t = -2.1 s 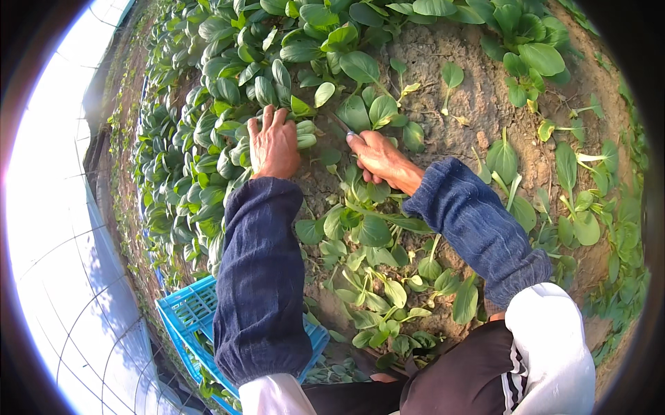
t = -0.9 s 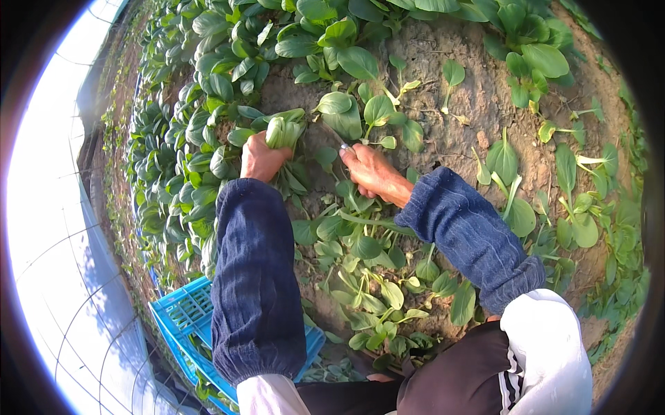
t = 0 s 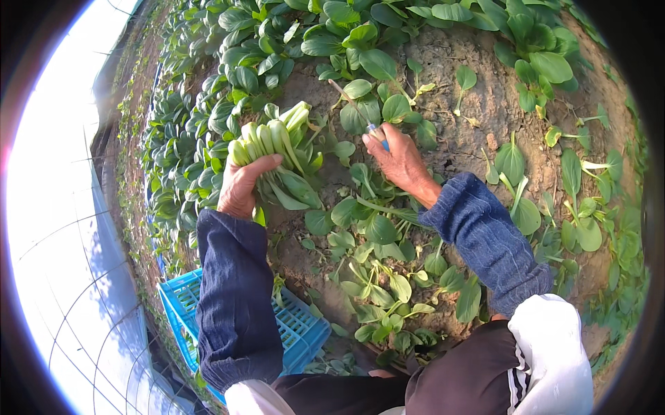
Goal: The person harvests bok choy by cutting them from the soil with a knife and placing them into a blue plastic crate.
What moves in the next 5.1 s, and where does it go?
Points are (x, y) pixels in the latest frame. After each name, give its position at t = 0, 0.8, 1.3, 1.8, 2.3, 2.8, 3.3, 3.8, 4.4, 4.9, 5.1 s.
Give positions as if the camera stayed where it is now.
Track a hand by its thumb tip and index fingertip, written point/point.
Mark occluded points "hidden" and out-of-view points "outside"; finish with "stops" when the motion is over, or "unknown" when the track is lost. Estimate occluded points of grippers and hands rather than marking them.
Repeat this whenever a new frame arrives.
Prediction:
curved knife with blue handle: (362, 114) (375, 97) (336, 156) (346, 137) (326, 129) (319, 136) (321, 114) (256, 181) (187, 233) (152, 385) (156, 381)
bunch of bok choy: (270, 154) (259, 237) (328, 253) (308, 179) (288, 146) (281, 147) (264, 213) (268, 296) (161, 412) (174, 402) (179, 405)
left hand: (276, 160)/(273, 137) (278, 237)/(268, 201) (348, 263)/(344, 229) (305, 197)/(308, 162) (294, 158)/(280, 138) (288, 158)/(279, 141) (274, 224)/(269, 188) (298, 294)/(269, 228) (170, 389)/(151, 370) (165, 396)/(158, 385) (178, 409)/(169, 391)
right hand: (362, 140)/(375, 143) (378, 155)/(392, 144) (355, 215)/(357, 204) (350, 164)/(361, 164) (327, 140)/(337, 149) (321, 144)/(333, 158) (325, 152)/(323, 147) (287, 247)/(297, 229) (230, 273)/(239, 246) (205, 403)/(173, 381) (198, 394)/(175, 381)

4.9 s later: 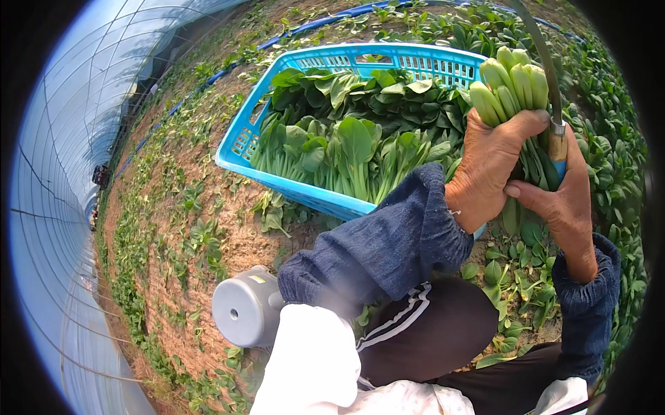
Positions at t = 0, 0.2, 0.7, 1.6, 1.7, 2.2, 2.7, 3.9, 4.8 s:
curved knife with blue handle: (554, 95) (490, 58) (279, 128) (259, 138) (255, 137) (291, 148) (286, 119) (303, 99) (288, 99)
bunch of bok choy: (513, 109) (442, 81) (293, 141) (281, 158) (281, 158) (314, 167) (322, 158) (370, 149) (370, 149)
left hand: (545, 114)/(543, 100) (469, 89)/(470, 72) (196, 211)/(201, 203) (250, 256)/(255, 255) (260, 252)/(265, 251) (264, 258)/(269, 257) (298, 172)/(297, 155) (260, 143)/(267, 138) (253, 274)/(250, 270)
right hand: (513, 176)/(530, 120) (461, 130)/(466, 83) (327, 136)/(306, 122) (282, 143)/(289, 129) (276, 140)/(285, 134) (310, 157)/(314, 150) (296, 137)/(308, 136) (306, 124)/(319, 124) (285, 119)/(293, 118)

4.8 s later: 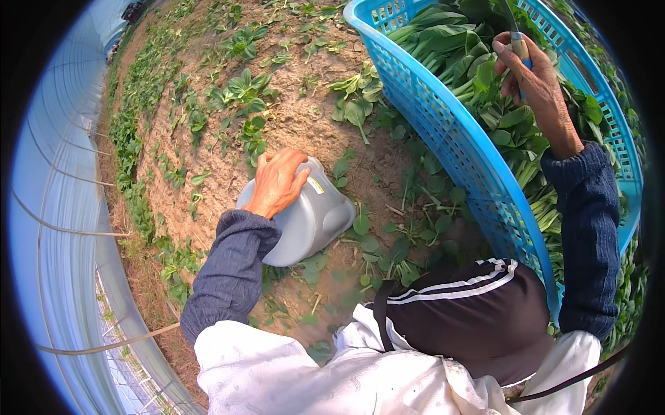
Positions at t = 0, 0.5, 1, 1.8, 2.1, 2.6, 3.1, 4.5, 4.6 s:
curved knife with blue handle: (514, 29) hidden (602, 361) (540, 407) (538, 403) (531, 408) outside (582, 333) (584, 329)
small gray plastic stool: (299, 213) (299, 228) (296, 268) (452, 353) (493, 368) (502, 351) (492, 350) (541, 354) (541, 354)
left hand: (308, 176)/(303, 167) (324, 215)/(308, 196) (328, 262)/(303, 245) (512, 313)/(504, 293) (531, 304)/(527, 287) (537, 297)/(534, 284) (534, 291)/(531, 280) (595, 322)/(597, 331) (596, 319)/(599, 329)

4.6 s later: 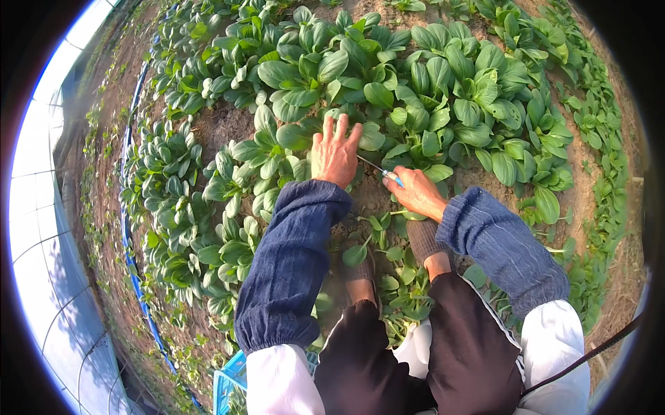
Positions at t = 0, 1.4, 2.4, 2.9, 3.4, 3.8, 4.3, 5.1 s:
curved knife with blue handle: (379, 168) (367, 158) (373, 156) (375, 158) (378, 177) (407, 121) (397, 138) (379, 163)
bunch of bok choy: hidden (318, 162) (325, 159) (326, 161) (325, 163) (326, 177) (376, 192) (377, 223)
left hand: (350, 151)/(356, 124) (308, 170)/(306, 159) (313, 163)/(310, 154) (314, 162)/(310, 153) (306, 169)/(303, 164) (322, 197)/(315, 184) (334, 203)/(328, 188) (387, 215)/(388, 212)
right hand: (386, 181)/(397, 182) (368, 160)/(378, 176) (374, 159)/(382, 172) (376, 159)/(383, 175) (377, 184)/(386, 191) (398, 152)/(394, 156) (402, 178)/(400, 173) (388, 196)/(391, 190)

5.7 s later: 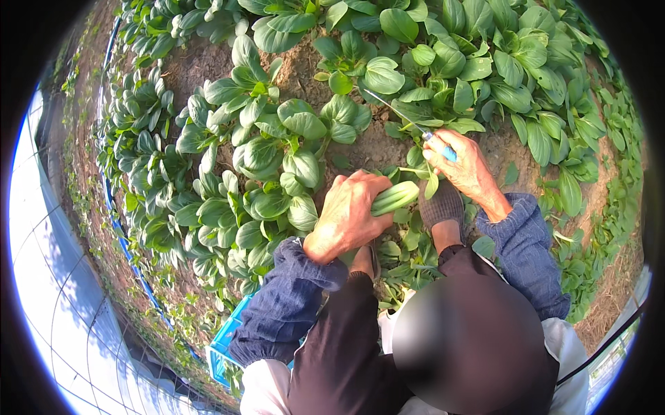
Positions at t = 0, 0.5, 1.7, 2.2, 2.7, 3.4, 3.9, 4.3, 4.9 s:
curved knife with blue handle: (412, 122) (404, 128) (356, 151) (361, 163) (377, 99) (398, 143) (398, 116) (389, 118) (361, 130)
bunch of bok choy: (389, 199) (344, 154) (314, 165) (304, 159) (330, 198) (323, 213) (306, 204) (358, 190) (317, 152)
left hand: (386, 217)/(385, 195) (333, 163)/(334, 147) (311, 190)/(308, 167) (310, 168)/(303, 155) (336, 178)/(339, 175) (327, 190)/(332, 193) (314, 181)/(315, 170) (384, 182)/(369, 168) (314, 162)/(306, 144)
right hand: (424, 147)/(428, 142) (415, 145)/(414, 155) (368, 165)/(380, 169) (371, 175)/(382, 177) (387, 142)/(383, 143) (419, 164)/(418, 160) (400, 149)/(402, 152) (386, 150)/(392, 154) (372, 157)/(386, 150)

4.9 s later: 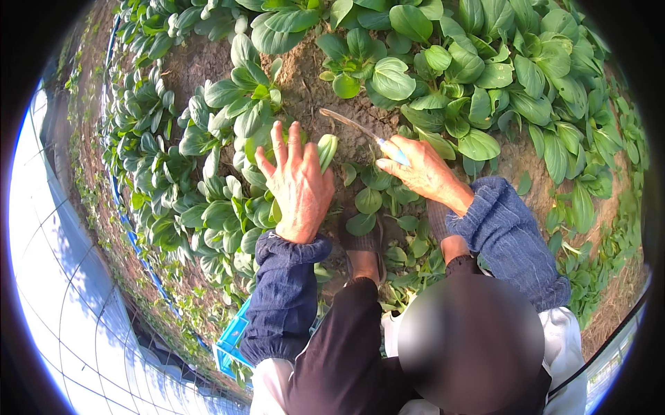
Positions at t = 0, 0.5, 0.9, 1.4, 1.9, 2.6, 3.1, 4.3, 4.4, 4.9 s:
curved knife with blue handle: (369, 134) (334, 143) (334, 143) (340, 151) (376, 102) (374, 112) (331, 120) (306, 100) stops
bunch of bok choy: (322, 158) (289, 169) (288, 171) (283, 171) (319, 219) (272, 221) (335, 200) (258, 126) stops
left hand: (319, 168)/(311, 149) (294, 182)/(281, 163) (292, 181)/(281, 165) (293, 179)/(283, 168) (323, 216)/(312, 196) (259, 187)/(263, 180) (345, 186)/(343, 170) (265, 137)/(252, 118) (266, 136)/(254, 117) (269, 135)/(261, 127)
right hand: (380, 164)/(395, 156) (350, 158)/(361, 157) (349, 157)/(361, 158) (351, 159)/(368, 173) (378, 124)/(379, 132) (406, 137)/(381, 150) (344, 163)/(353, 166) (319, 115)/(334, 127) (320, 114)/(335, 126) (311, 112)/(324, 131)

